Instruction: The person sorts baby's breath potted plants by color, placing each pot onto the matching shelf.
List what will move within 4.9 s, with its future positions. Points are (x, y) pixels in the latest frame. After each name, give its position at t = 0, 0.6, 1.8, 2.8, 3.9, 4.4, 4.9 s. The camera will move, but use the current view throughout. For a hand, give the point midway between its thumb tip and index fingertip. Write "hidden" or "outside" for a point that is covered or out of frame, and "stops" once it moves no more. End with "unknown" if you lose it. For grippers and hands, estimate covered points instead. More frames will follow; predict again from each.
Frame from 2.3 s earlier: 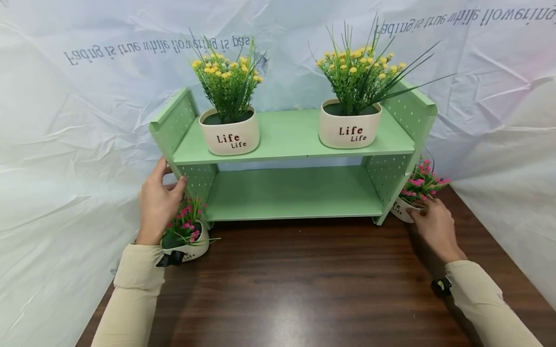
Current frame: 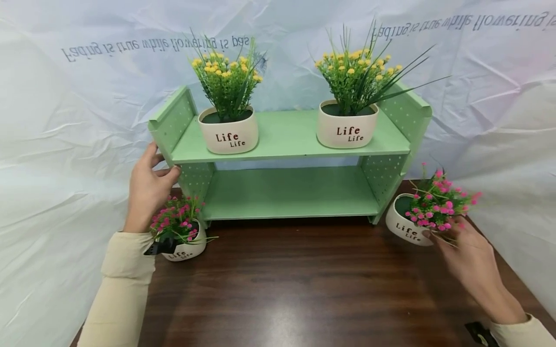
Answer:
pink flowers in white pot: (424, 213) (399, 216) (343, 189) stops
right hand: (436, 229) (423, 243) (354, 196) stops

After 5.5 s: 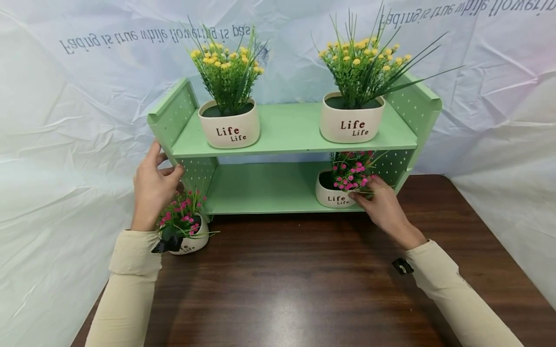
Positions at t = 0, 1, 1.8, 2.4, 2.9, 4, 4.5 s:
pink flowers in white pot: (185, 223) (185, 223) (185, 223) (185, 223) (185, 223) (191, 218) (220, 199)
left hand: (176, 152) (175, 153) (158, 148) (147, 234) (174, 248) (183, 243) (209, 221)
right hand: (357, 190) (432, 122) (420, 123) stops

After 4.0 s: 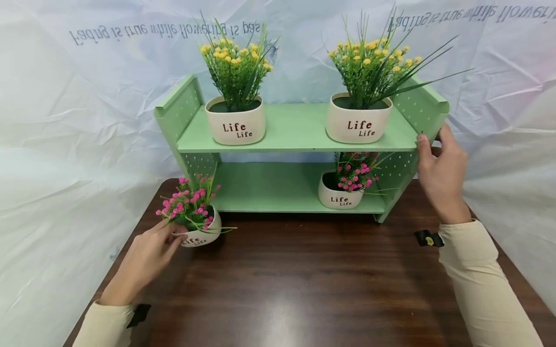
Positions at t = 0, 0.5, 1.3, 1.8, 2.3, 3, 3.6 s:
pink flowers in white pot: (194, 214) (223, 196) (243, 184) stops
left hand: (185, 238) (212, 217) (236, 194) stops

